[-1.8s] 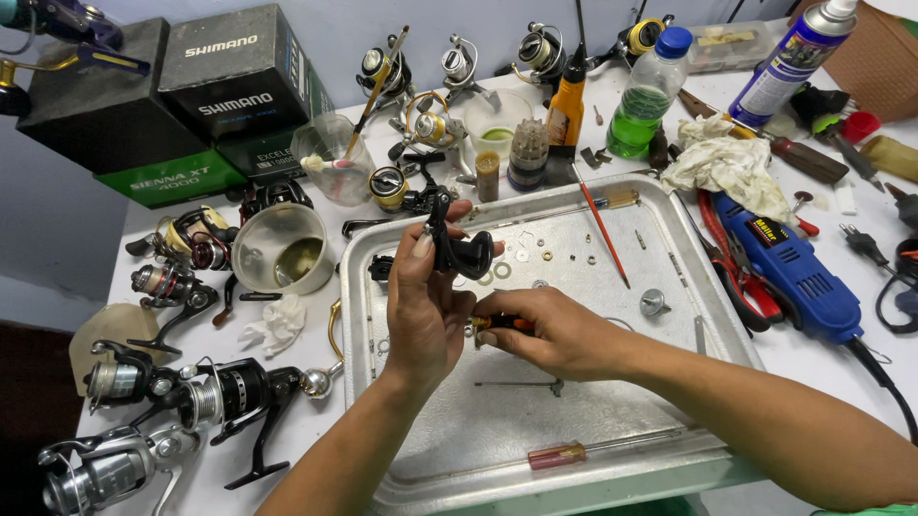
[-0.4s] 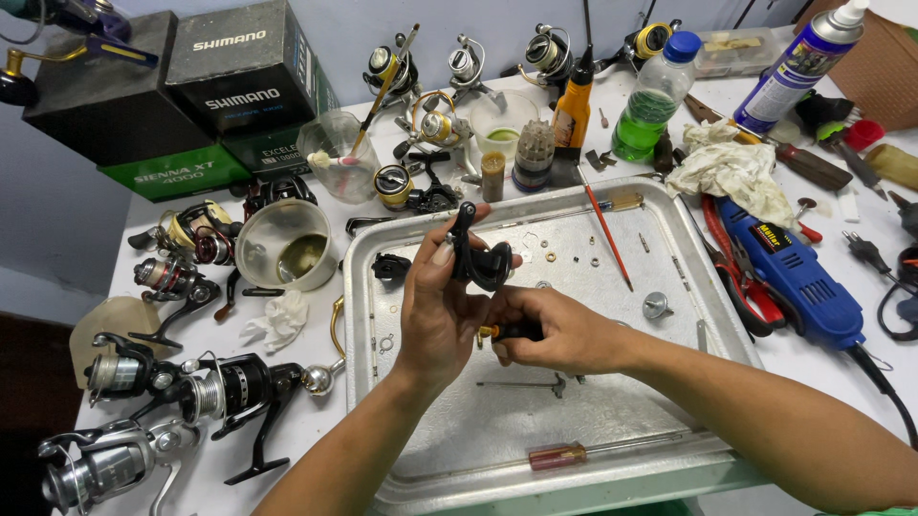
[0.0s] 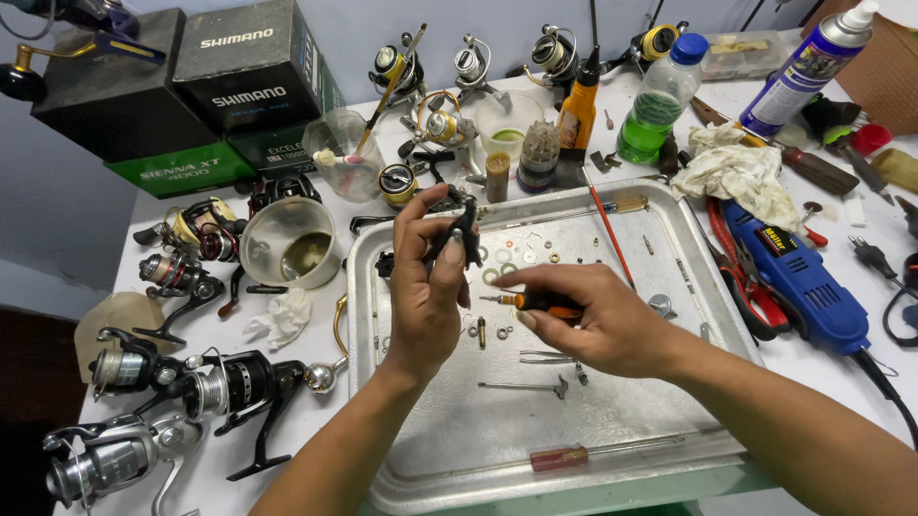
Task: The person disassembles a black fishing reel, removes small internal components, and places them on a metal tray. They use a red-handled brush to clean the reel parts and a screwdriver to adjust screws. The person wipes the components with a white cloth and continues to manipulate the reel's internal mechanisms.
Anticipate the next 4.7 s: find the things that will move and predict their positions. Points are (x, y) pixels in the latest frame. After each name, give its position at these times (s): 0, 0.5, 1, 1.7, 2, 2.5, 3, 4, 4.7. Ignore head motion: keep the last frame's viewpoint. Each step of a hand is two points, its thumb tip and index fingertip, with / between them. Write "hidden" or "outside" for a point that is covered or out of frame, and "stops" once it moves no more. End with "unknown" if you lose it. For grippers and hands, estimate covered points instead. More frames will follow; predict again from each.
black reel rotor: (459, 238) (476, 254) (477, 257) (475, 257) (477, 257) (471, 257) (475, 258) (476, 264) (478, 268)
orange and black screwdriver: (545, 304) (564, 267) (563, 268) (575, 267) (580, 267) (572, 265) (569, 267) (560, 278) (590, 248)
left hand: (452, 246)/(462, 232) (492, 260)/(484, 245) (496, 262)/(485, 248) (495, 262)/(483, 242) (499, 266)/(489, 244) (492, 262)/(481, 232) (499, 263)/(484, 234) (507, 273)/(507, 253) (510, 278)/(507, 260)
right hand: (522, 307)/(496, 281) (559, 276)/(552, 248) (554, 281)/(549, 251) (568, 299)/(591, 235) (577, 288)/(627, 277) (580, 280)/(605, 239) (562, 287)/(587, 254) (547, 287)/(540, 293) (542, 282)/(540, 293)

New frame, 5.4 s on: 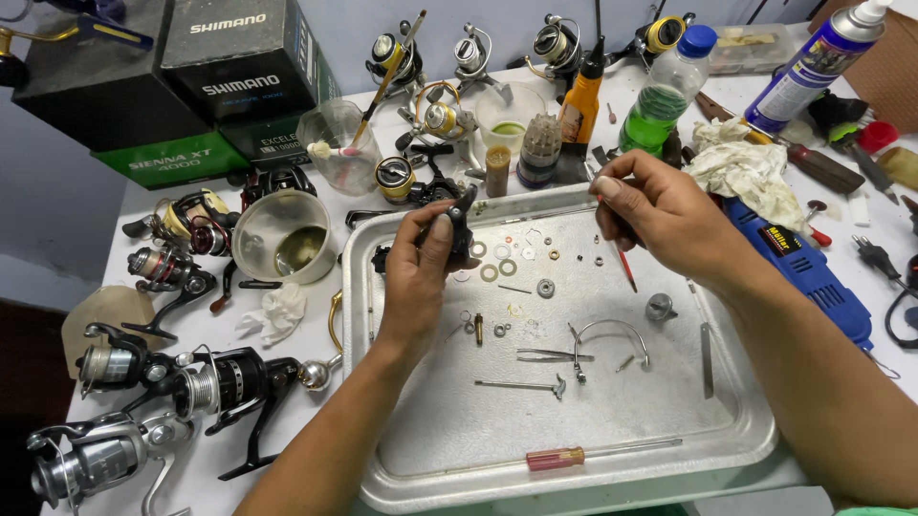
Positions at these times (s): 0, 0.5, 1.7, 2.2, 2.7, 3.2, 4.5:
black reel rotor: (453, 235) (376, 206) (347, 233) (344, 250) (372, 251) (329, 249) (245, 245)
orange and black screwdriver: (620, 218) (624, 179) (604, 225) (602, 236) (649, 206) (667, 254) hidden
left hand: (442, 224)/(455, 212) (337, 195)/(367, 182) (323, 243)/(338, 216) (311, 251)/(336, 226) (352, 257)/(369, 238) (284, 252)/(321, 233) (206, 261)/(238, 219)
right hand: (605, 183)/(593, 189) (598, 184)/(599, 189) (580, 224)/(582, 221) (575, 232)/(576, 220) (621, 193)/(625, 190) (648, 223)/(653, 209) (389, 249)/(399, 236)

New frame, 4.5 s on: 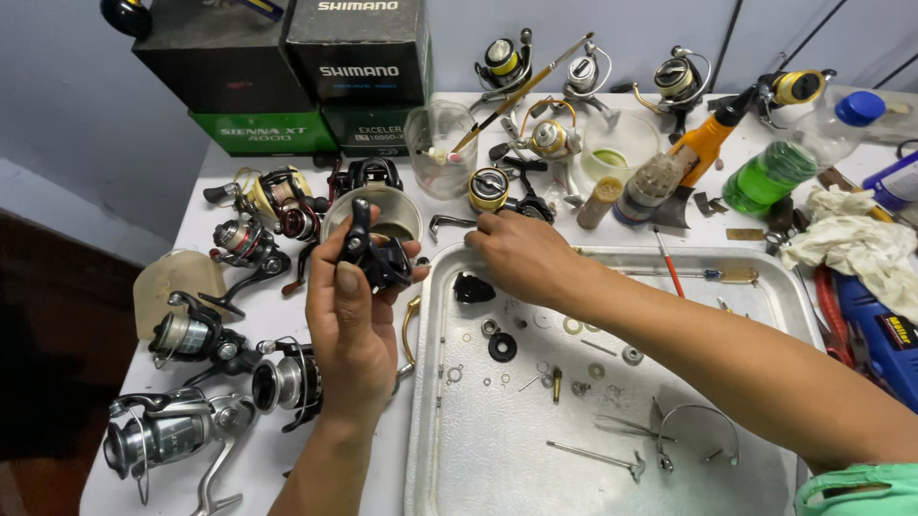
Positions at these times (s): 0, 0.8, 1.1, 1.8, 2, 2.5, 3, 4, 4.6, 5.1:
black reel rotor: (377, 258) (378, 263) (378, 261) (421, 265) (423, 272) (432, 279) (518, 299) (579, 335) (590, 344) (564, 333)
small black reel cover: hidden hidden hidden hidden hidden hidden (613, 305) (643, 339) (668, 317) (748, 302)
gold and black reel spool: (488, 189) (488, 189) (465, 212) stops
black reel body housing: (532, 205) (520, 219) (517, 224) (512, 222) (513, 224) (516, 224) (532, 221) stops
left hand: (349, 273)/(366, 226) (352, 279)/(363, 229) (354, 279)/(364, 228) (349, 276)/(419, 250) (365, 264)/(426, 256) (376, 265)/(441, 265) (494, 309)/(508, 291) (574, 350)/(576, 306) (597, 375)/(599, 323) (580, 361)/(581, 315)
right hand: (472, 265)/(483, 253) (524, 191)/(496, 173) (497, 192)/(467, 190) (497, 169)/(498, 177) (494, 168)/(496, 176) (510, 204)/(512, 196) (616, 330)/(606, 318) (665, 360)/(661, 348) (684, 332)/(677, 320) (771, 308)/(764, 288)

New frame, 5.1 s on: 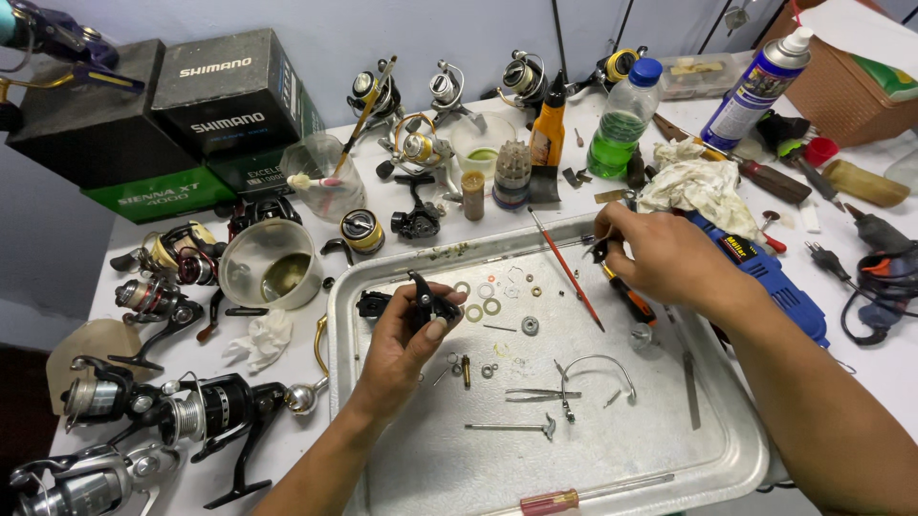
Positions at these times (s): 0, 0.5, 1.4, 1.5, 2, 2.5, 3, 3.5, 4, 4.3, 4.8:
black reel rotor: (430, 307) (426, 302) (422, 302) (421, 302) (430, 304) (439, 313) stops
red-handled brush: (567, 271) (567, 271) (567, 271) (567, 271) (558, 272) (597, 272) (576, 328) (511, 330) (502, 347) (505, 362) (547, 380)
small black reel cover: (597, 249) (592, 279) (582, 338) (562, 346) (562, 346) (562, 346) (562, 346) (562, 346) (562, 346) hidden hidden
left hand: (441, 326)/(449, 290) (439, 322)/(439, 285) (436, 322)/(434, 285) (437, 320)/(435, 285) (432, 324)/(442, 287) (441, 335)/(454, 290) (461, 347)/(457, 303) (464, 349)/(461, 310) (454, 346)/(458, 304) (457, 349)/(457, 306) (445, 339)/(458, 306)
right hand: (615, 251)/(609, 235) (625, 266)/(615, 258) (586, 318)/(563, 309) (583, 298)/(567, 292) (580, 279)/(549, 273) (582, 257)/(566, 248) (562, 340)/(539, 320) (530, 322)/(513, 314) (531, 316)/(514, 316) (511, 331)/(495, 328) (522, 352)/(508, 345)

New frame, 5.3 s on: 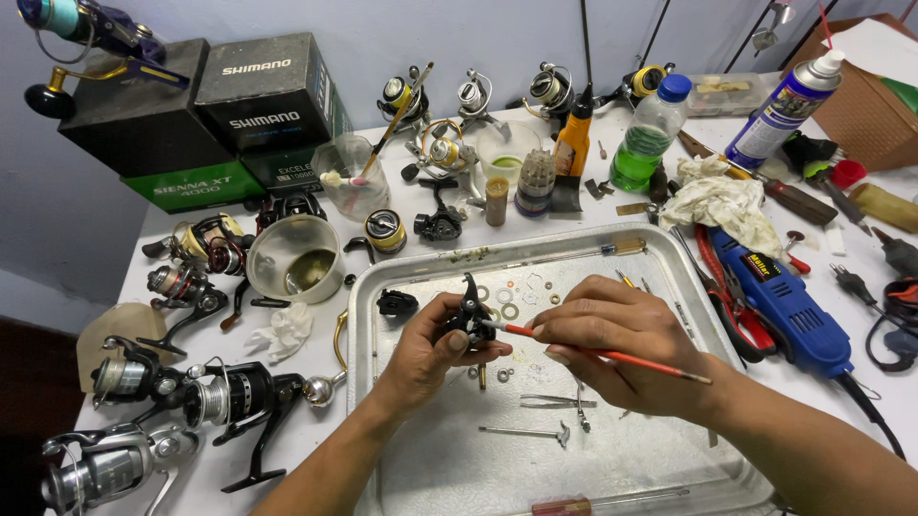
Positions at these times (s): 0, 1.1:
red-handled brush: (600, 353) (601, 329)
left hand: (464, 334)/(482, 309) (488, 368)/(491, 324)

